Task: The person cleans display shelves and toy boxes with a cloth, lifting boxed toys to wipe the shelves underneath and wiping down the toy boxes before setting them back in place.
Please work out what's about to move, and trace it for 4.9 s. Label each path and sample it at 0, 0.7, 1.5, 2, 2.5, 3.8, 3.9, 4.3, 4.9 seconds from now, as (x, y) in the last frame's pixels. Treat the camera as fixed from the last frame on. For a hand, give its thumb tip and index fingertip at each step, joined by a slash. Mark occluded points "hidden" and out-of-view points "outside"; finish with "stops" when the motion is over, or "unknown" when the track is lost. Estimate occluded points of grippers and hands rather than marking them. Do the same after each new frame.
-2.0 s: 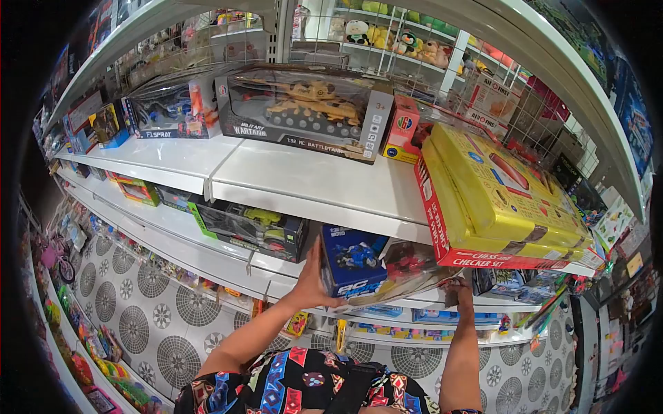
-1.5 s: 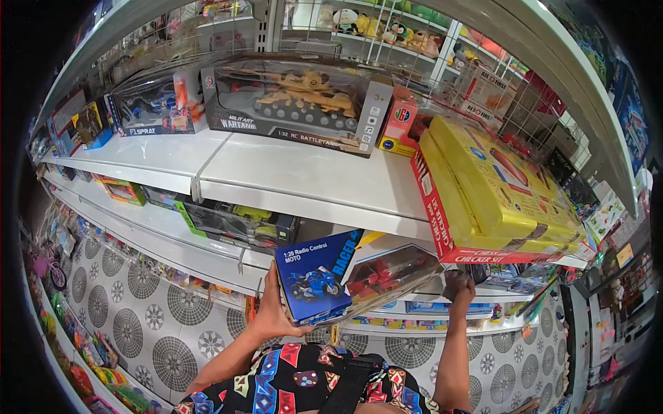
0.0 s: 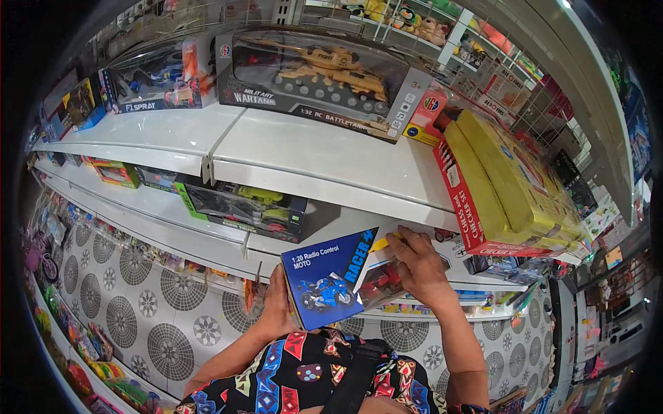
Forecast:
grey cleaning cloth: (414, 240) (415, 246) (430, 237) (437, 242) (370, 267) (280, 263) (281, 270) (413, 255) (420, 251)
left hand: (321, 330)/(287, 261) (319, 331)/(288, 262) (318, 332)/(286, 263) (318, 332)/(286, 262) (317, 321)/(287, 262) (312, 329)/(301, 273) (312, 323)/(302, 274) (320, 322)/(291, 253) (316, 325)/(284, 255)
right hand: (405, 265)/(391, 237) (401, 268)/(397, 239) (424, 229)/(425, 219) (432, 244)/(432, 231) (361, 300)/(354, 277) (280, 300)/(271, 280) (285, 311)/(272, 293) (408, 280)/(404, 264) (411, 265)/(411, 252)

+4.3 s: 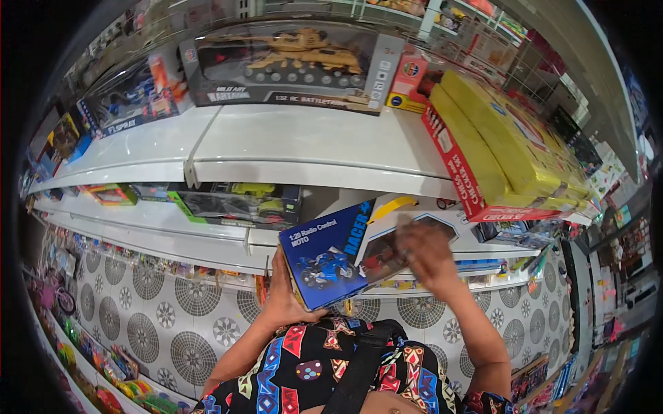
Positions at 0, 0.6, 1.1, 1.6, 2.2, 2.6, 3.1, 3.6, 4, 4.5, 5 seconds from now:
blue RC motorcycle toy box: (363, 248) (362, 250) (365, 250) (363, 254) (366, 250) (365, 244) (367, 241) (369, 236) (373, 236) (371, 240) (364, 240)
grey cleaning cloth: (412, 230) (420, 225) (409, 213) (400, 203) (407, 234) (411, 251) (414, 267) (348, 294) (343, 271) (363, 288) (391, 278)
left hand: (326, 310)/(286, 243) (323, 313)/(281, 246) (323, 313)/(285, 247) (324, 315)/(289, 250) (322, 308)/(291, 252) (317, 304)/(291, 250) (325, 298)/(303, 250) (332, 293)/(290, 230) (334, 295)/(287, 222) (324, 292)/(291, 224) (311, 292)/(304, 247)
right hand: (411, 256)/(404, 240) (411, 240)/(410, 227) (459, 203)/(459, 190) (395, 201)/(394, 185) (467, 218)/(468, 208) (481, 223)/(485, 216) (414, 265)/(427, 257) (349, 307)/(346, 296) (344, 291)/(341, 276) (374, 296)/(364, 287) (482, 201)/(476, 194)

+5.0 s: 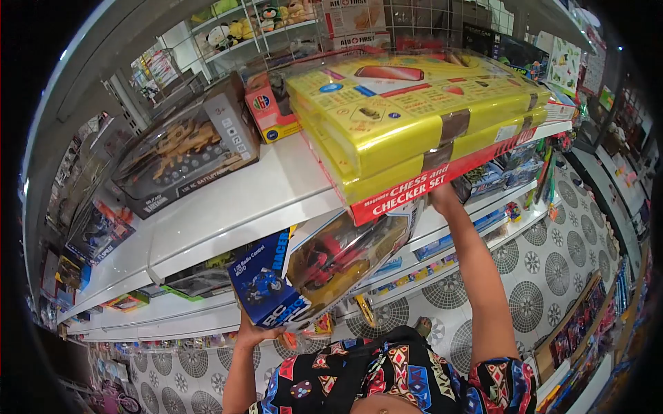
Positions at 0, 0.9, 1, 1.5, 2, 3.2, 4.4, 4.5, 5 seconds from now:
blue RC motorcycle toy box: (316, 267) (320, 259) (322, 254) (301, 262) (289, 269) (289, 268) (300, 263) (305, 259) (297, 264)
grey cleaning cloth: (362, 290) (403, 254) (385, 270) (247, 272) (274, 282) (281, 295) hidden hidden hidden
left hand: (283, 330)/(267, 293) (311, 319)/(257, 273) (319, 311)/(260, 268) (307, 321)/(256, 280) (275, 289)/(255, 268) (296, 300)/(278, 286) (318, 188)/(323, 180) (320, 185)/(323, 178) (308, 202)/(306, 196)
right hand: (422, 172)/(415, 167) (401, 242)/(404, 253) (384, 261)/(386, 264) (255, 285)/(246, 267) (252, 254)/(253, 238) (264, 277)/(259, 251) (304, 308)/(280, 284) (303, 308)/(283, 286) (301, 304)/(279, 279)

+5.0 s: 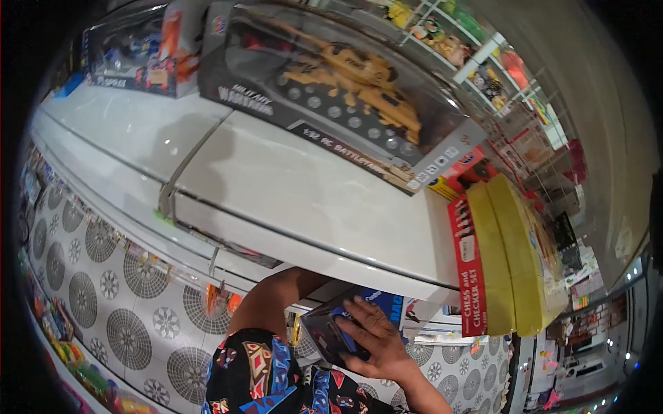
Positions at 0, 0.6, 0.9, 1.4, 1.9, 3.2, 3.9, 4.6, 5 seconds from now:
blue RC motorcycle toy box: (373, 321) (378, 318) (373, 320) (367, 303) (367, 284) (339, 253) stops
grey cleaning cloth: hidden hidden hidden (281, 341) (309, 339) (307, 280) (421, 316) hidden hidden
left hand: (360, 228)/(357, 218) (334, 227)/(328, 218) (318, 265)/(315, 250) (288, 351)/(288, 338) (323, 345)/(313, 327) (314, 266)/(302, 249) (395, 315)/(387, 283) (375, 327)/(378, 286) (374, 329)/(369, 294)
right hand: (346, 356)/(339, 320) (343, 355)/(336, 323) (342, 359)/(336, 328) (339, 318)/(344, 291) (409, 327)/(423, 317) (401, 279)/(418, 271) (424, 317)/(428, 310) (430, 278)/(434, 269) (428, 274)/(431, 266)

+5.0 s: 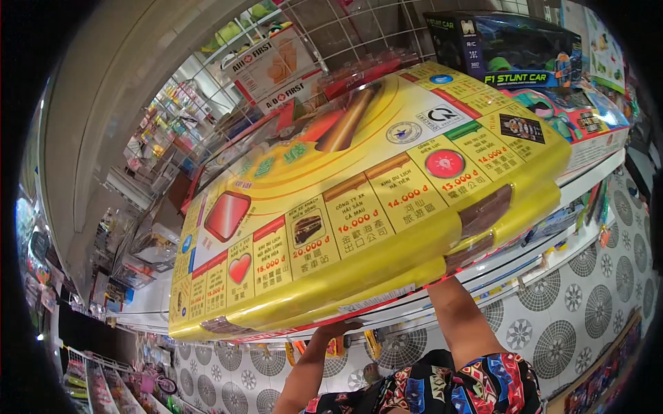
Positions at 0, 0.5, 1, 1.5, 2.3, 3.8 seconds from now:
grey cleaning cloth: hidden hidden hidden (299, 301) (303, 320) (585, 260)
left hand: (363, 331)/(350, 299) (362, 328)/(344, 291) (362, 325)/(340, 292) (337, 408)/(318, 395) (336, 400)/(332, 394) (535, 229)/(515, 194)
right hand: (408, 240)/(411, 227) (389, 290)/(388, 273) (377, 306)/(367, 290) (309, 326)/(306, 305) (327, 330)/(311, 324) (589, 254)/(589, 243)

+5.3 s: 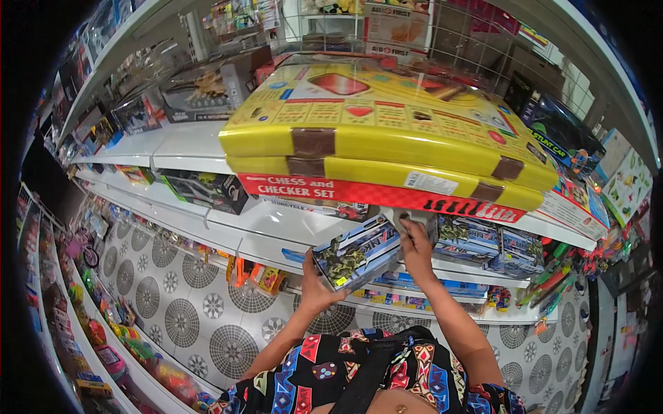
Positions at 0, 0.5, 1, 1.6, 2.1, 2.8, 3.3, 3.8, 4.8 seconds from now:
grey cleaning cloth: (404, 220) (301, 249) (401, 231) (403, 252) (308, 260) (326, 265) (335, 280) (391, 223) (401, 248)
small blue robot toy box: (357, 255) (367, 252) (353, 258) (349, 248) (354, 245) (340, 245) (344, 244) (345, 261) (356, 264)
left hand: (348, 290)/(311, 250) (343, 292)/(320, 256) (338, 296)/(303, 249) (341, 277)/(314, 247) (323, 267)/(313, 258) (309, 269)/(322, 262) (302, 270)/(335, 270) (307, 282)/(333, 277) (330, 303)/(297, 248)
right hand: (404, 236)/(401, 220) (317, 286)/(310, 266) (406, 226)/(403, 217) (401, 251)/(399, 250) (331, 293)/(325, 270) (353, 286)/(342, 269) (340, 302)/(336, 287) (398, 235)/(400, 218) (399, 248)/(394, 245)

